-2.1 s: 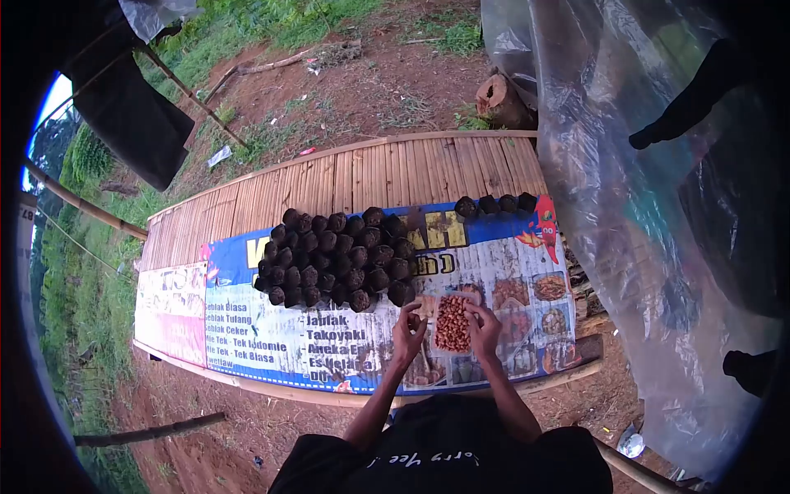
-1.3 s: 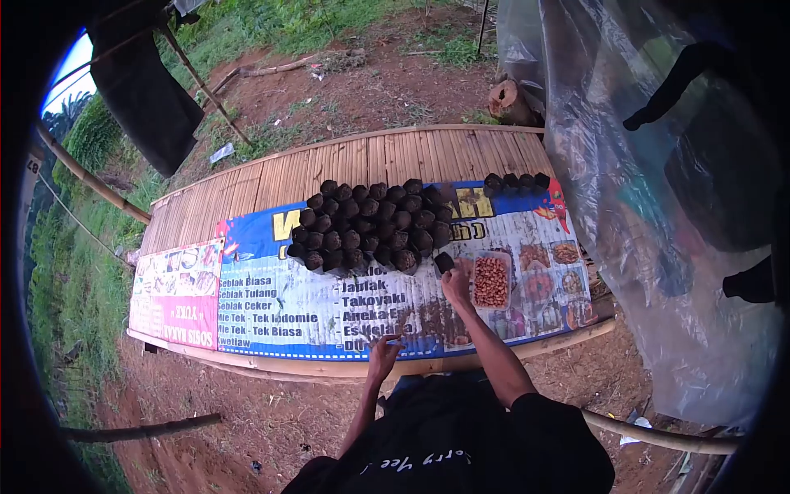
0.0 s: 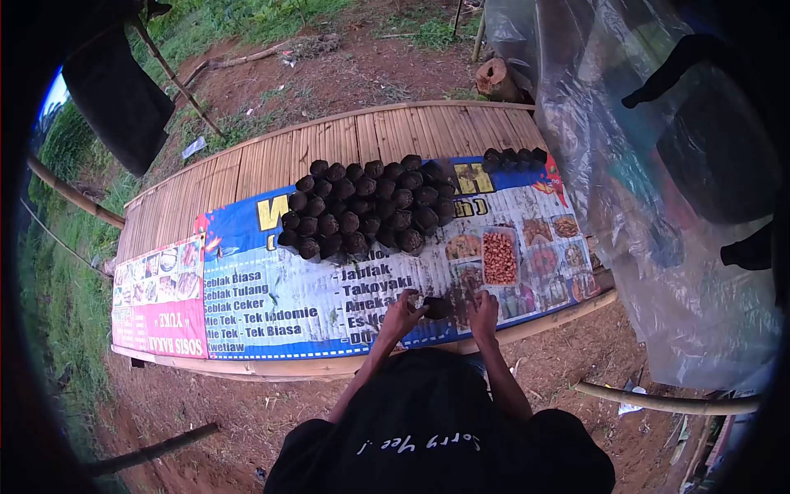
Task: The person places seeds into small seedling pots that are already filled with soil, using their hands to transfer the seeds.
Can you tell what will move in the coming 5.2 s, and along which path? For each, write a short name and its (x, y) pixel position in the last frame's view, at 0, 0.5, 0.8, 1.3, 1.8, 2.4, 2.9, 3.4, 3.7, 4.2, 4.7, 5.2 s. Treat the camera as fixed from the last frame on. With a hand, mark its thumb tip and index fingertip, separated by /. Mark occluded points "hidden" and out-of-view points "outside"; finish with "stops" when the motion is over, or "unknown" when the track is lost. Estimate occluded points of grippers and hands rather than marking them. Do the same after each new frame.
small black soil-filled seedling pot: (436, 308) (435, 307) (434, 307) (431, 309) (429, 308) (432, 292) stops
small thin wooden stick: hidden (466, 297) (439, 305) (434, 306) (439, 309) (441, 291) stops
left hand: (426, 309)/(415, 293) (427, 312)/(419, 295) (427, 311)/(419, 294) (429, 311)/(420, 294) (431, 326)/(421, 293) (435, 304)/(432, 279) stops
right hand: (470, 302)/(479, 298) (468, 300)/(472, 295) (450, 310)/(450, 304) (441, 311)/(442, 305) (439, 309)/(441, 305) (444, 291)/(444, 291) (437, 290)/(439, 289) stops

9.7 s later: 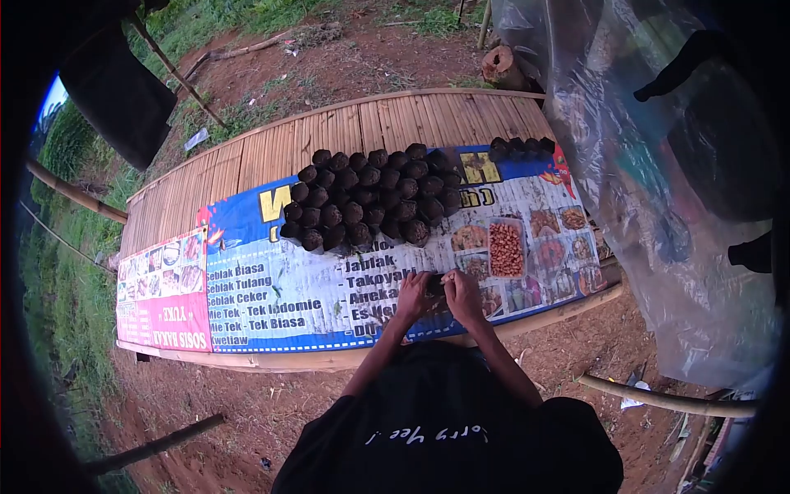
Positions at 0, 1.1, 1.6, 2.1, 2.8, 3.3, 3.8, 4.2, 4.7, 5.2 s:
small thin wooden stick: (444, 280) (444, 280) (465, 280) hidden hidden hidden hidden hidden hidden hidden
reddish peanut seed: hidden hidden hidden hidden (506, 238) (450, 279) (442, 279) (441, 277) hidden hidden
left hand: (438, 297)/(433, 273) (438, 298)/(433, 273) (437, 304)/(426, 270) (434, 300)/(419, 277) stops
right hand: (447, 279)/(449, 280) (445, 281)/(446, 280) (469, 282)/(467, 280) (496, 262)/(496, 254) (505, 242)/(508, 236) (452, 282)/(453, 278) (444, 281)/(443, 277) (443, 282)/(442, 277) (441, 284)/(441, 282) (449, 276)/(451, 268)

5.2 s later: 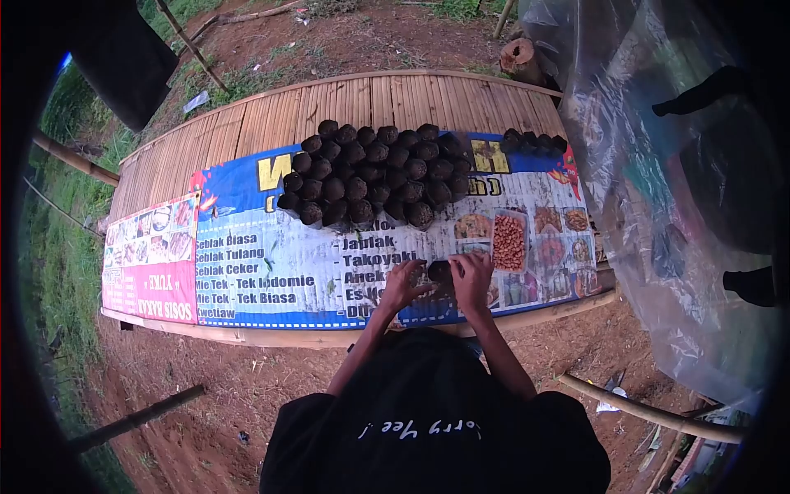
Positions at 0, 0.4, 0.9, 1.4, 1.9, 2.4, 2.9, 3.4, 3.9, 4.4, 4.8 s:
left hand: (431, 288)/(421, 262) (433, 290)/(424, 264) (433, 290)/(422, 265) (432, 289)/(421, 263) (433, 284)/(422, 265) (431, 272)/(423, 271) (422, 271)/(418, 272) stops
right hand: (451, 264)/(455, 257) (440, 268)/(449, 257) (440, 269)/(448, 259) (439, 268)/(449, 259) (464, 262)/(469, 261) (445, 268)/(452, 270) (442, 281)/(445, 288) stops

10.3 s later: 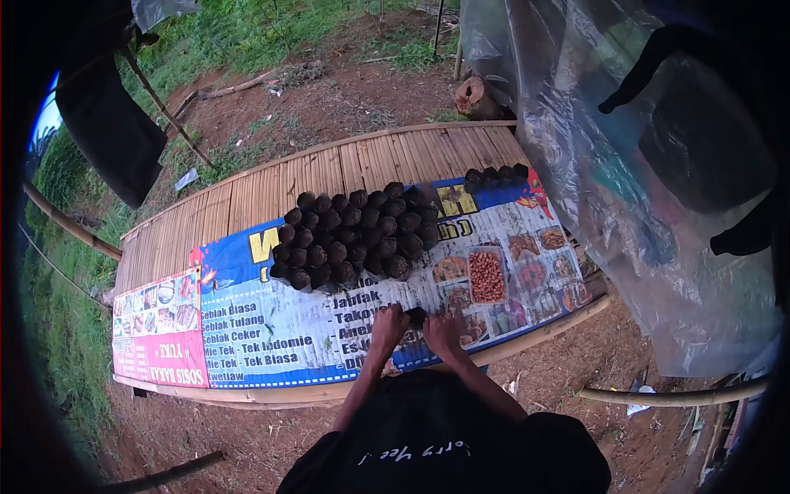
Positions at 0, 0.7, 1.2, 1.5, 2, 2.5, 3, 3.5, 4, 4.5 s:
left hand: (405, 314)/(399, 316) (407, 317)/(402, 322) (406, 320)/(399, 322) (405, 320)/(400, 323) (407, 317)/(401, 321) (410, 324)/(400, 330) (401, 322)/(397, 325) (400, 320)/(395, 319) (404, 321)/(398, 322) (412, 330)/(404, 334)

